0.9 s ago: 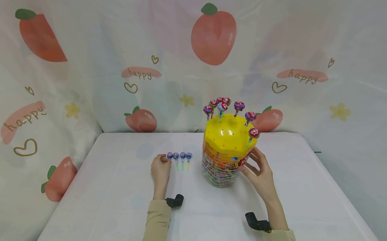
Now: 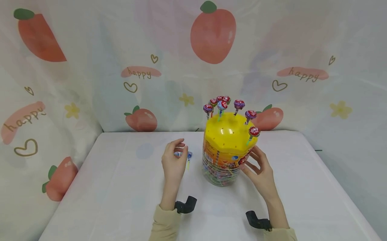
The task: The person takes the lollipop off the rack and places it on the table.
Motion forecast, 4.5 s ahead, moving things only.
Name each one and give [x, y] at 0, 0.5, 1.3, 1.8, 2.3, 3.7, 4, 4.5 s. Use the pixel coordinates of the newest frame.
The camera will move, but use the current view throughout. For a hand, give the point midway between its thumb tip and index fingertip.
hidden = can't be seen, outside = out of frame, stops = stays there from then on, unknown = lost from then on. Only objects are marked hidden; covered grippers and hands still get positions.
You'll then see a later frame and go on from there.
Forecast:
green and red lollipop: [254, 133] [254, 133] [254, 133] [255, 133] [255, 132] [206, 143] [194, 142] [177, 141]
left hand: [192, 143] [212, 139] [256, 136] [259, 134] [258, 133] [213, 144] [200, 143] [183, 143]

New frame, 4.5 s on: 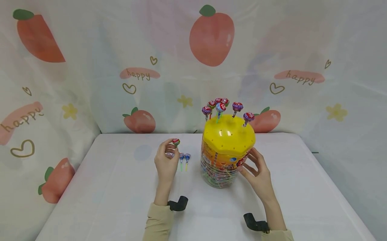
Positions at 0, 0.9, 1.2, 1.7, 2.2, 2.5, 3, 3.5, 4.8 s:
green and red lollipop: [176, 143] [161, 153] [161, 155] stops
left hand: [182, 144] [167, 155] [166, 156] [167, 157] [167, 156] [171, 152] [191, 144] [215, 138] [252, 120]

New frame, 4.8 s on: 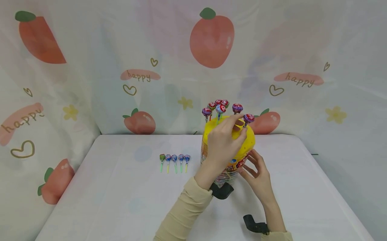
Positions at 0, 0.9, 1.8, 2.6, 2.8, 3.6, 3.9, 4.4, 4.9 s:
purple lollipop: [249, 119] [246, 117] [206, 135] [180, 140] [174, 142] [153, 151] [154, 153] [156, 156] [157, 156]
left hand: [251, 122] [250, 119] [212, 138] [185, 143] [179, 145] [159, 153] [160, 155] stops

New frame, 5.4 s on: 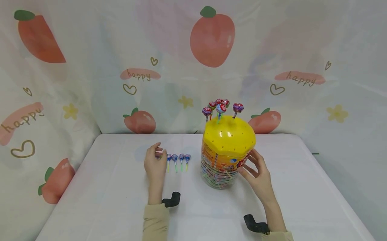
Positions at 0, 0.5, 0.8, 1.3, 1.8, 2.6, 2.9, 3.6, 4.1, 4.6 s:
purple lollipop: [207, 112] [207, 112] [207, 112] [207, 112] [206, 112] [199, 117] [194, 135] [188, 158] [186, 168] [187, 173]
left hand: [170, 147] [185, 139] [194, 129] [208, 118] [212, 117] [207, 124] [202, 141] [195, 165] [192, 175] [192, 179]

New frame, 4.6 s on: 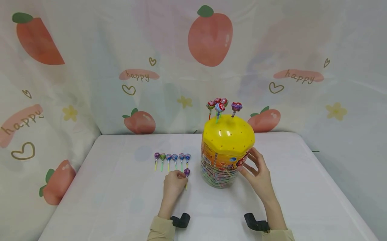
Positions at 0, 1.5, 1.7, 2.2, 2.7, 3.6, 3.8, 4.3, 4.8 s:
blue lollipop with green stick: [220, 108] [220, 108] [220, 108] [220, 108] [220, 108] [219, 107] [218, 106] [214, 107] [203, 130]
left hand: [193, 178] [199, 158] [203, 150] [212, 133] [220, 120] [224, 115] [224, 113] [222, 117] [212, 138]

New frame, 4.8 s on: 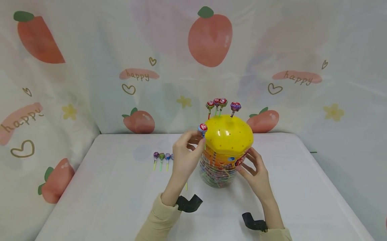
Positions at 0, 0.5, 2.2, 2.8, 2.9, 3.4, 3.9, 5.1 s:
blue lollipop with green stick: [203, 129] [192, 148] [179, 173] [179, 174] [179, 174] [179, 174] [179, 174] hidden
left hand: [211, 137] [200, 156] [187, 179] [185, 178] [185, 176] [191, 163] [198, 144] [214, 113]

